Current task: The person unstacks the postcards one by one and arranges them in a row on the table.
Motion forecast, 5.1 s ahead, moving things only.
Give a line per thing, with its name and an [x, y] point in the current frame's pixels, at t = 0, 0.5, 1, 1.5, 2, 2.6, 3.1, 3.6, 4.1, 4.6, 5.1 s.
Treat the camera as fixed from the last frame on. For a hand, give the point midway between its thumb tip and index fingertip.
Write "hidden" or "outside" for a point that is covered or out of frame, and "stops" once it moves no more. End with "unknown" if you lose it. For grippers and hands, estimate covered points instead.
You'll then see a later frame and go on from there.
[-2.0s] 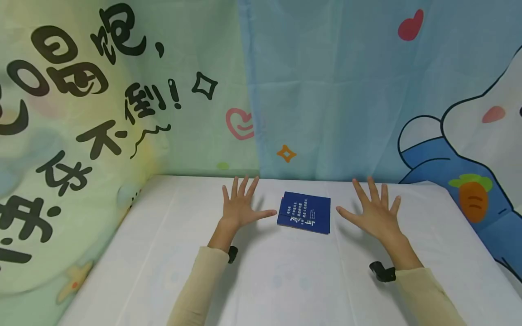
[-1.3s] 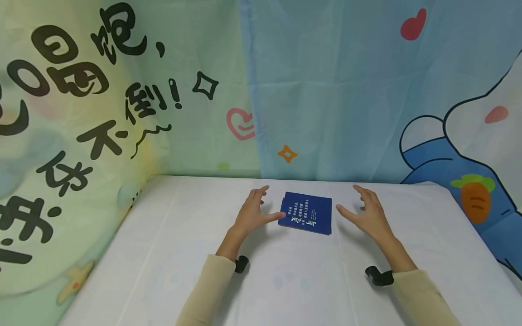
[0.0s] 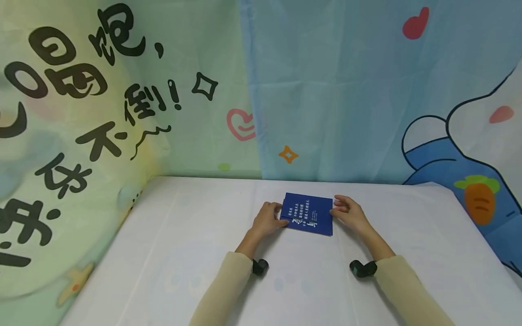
blue postcard with small white text: [308, 214] [307, 213] [307, 210] [306, 210] [307, 209] [310, 210] [317, 214] [326, 218] [342, 224] [361, 229] [374, 240]
left hand: [294, 212] [294, 211] [293, 211] [294, 211] [294, 210] [296, 210] [302, 214] [310, 218] [324, 223] [341, 229] [352, 239]
right hand: [341, 202] [340, 203] [340, 200] [340, 199] [341, 199] [345, 202] [353, 204] [363, 209] [381, 216] [402, 222] [411, 230]

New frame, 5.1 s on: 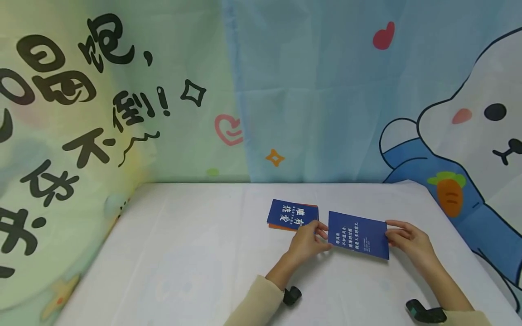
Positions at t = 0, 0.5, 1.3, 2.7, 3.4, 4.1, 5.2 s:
blue postcard with small white text: [358, 235] [367, 248] [370, 253] stops
left hand: [337, 235] [345, 252] [349, 258] [306, 223] [286, 219] [279, 220] [279, 219]
right hand: [391, 223] [396, 231] [398, 232] [390, 213] [357, 211] [329, 213] [326, 209]

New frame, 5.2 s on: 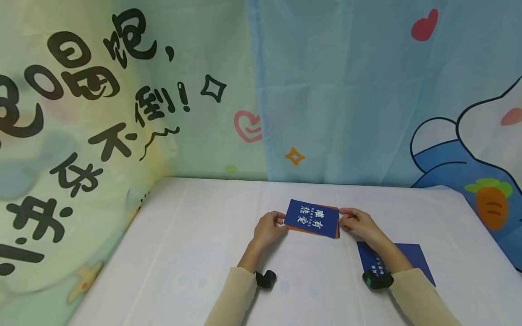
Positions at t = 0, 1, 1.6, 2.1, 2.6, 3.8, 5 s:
blue postcard with large white characters: [312, 218] [312, 217] [315, 220] [318, 223] [321, 228] [330, 245] [332, 256]
left hand: [296, 220] [296, 219] [298, 219] [299, 222] [302, 228] [311, 247] [312, 260]
right hand: [347, 213] [348, 210] [353, 210] [356, 213] [358, 216] [365, 229] [363, 239]

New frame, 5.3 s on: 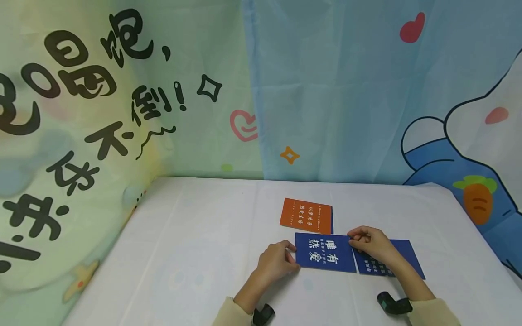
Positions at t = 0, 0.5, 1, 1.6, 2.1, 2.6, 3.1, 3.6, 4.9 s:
left hand: [305, 256] [305, 256] [306, 253] [303, 244] [297, 229] [295, 219] stops
right hand: [356, 236] [355, 235] [356, 233] [356, 226] [355, 219] [350, 215] [344, 211] [339, 210] [337, 209]

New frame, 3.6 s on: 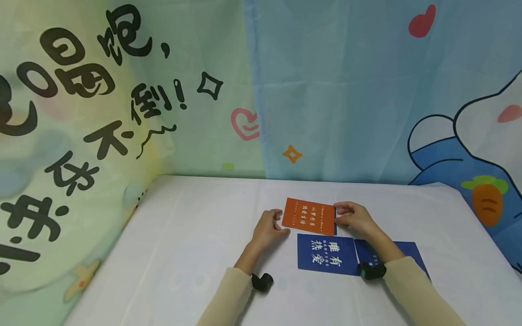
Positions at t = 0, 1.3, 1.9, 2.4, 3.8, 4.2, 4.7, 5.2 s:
orange postcard with white text: [308, 216] [308, 216] [309, 215] [308, 214] [306, 216] [302, 217] [294, 221] [288, 226]
left hand: [295, 219] [294, 216] [295, 217] [294, 217] [291, 218] [287, 220] [280, 224] [274, 228]
right hand: [342, 211] [340, 209] [341, 205] [342, 204] [342, 204] [339, 205] [332, 208] [326, 212]

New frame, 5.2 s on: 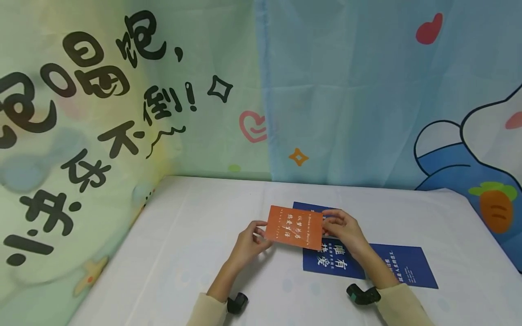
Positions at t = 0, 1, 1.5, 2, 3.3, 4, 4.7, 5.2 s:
orange postcard with white text: [294, 227] [280, 236] [277, 245] [276, 247] stops
left hand: [280, 230] [267, 239] [262, 248] [262, 250] [262, 254] [264, 250] [267, 235] [281, 224]
right hand: [331, 215] [317, 222] [311, 227] [312, 231] [310, 235] [310, 233] [312, 235] [323, 228]

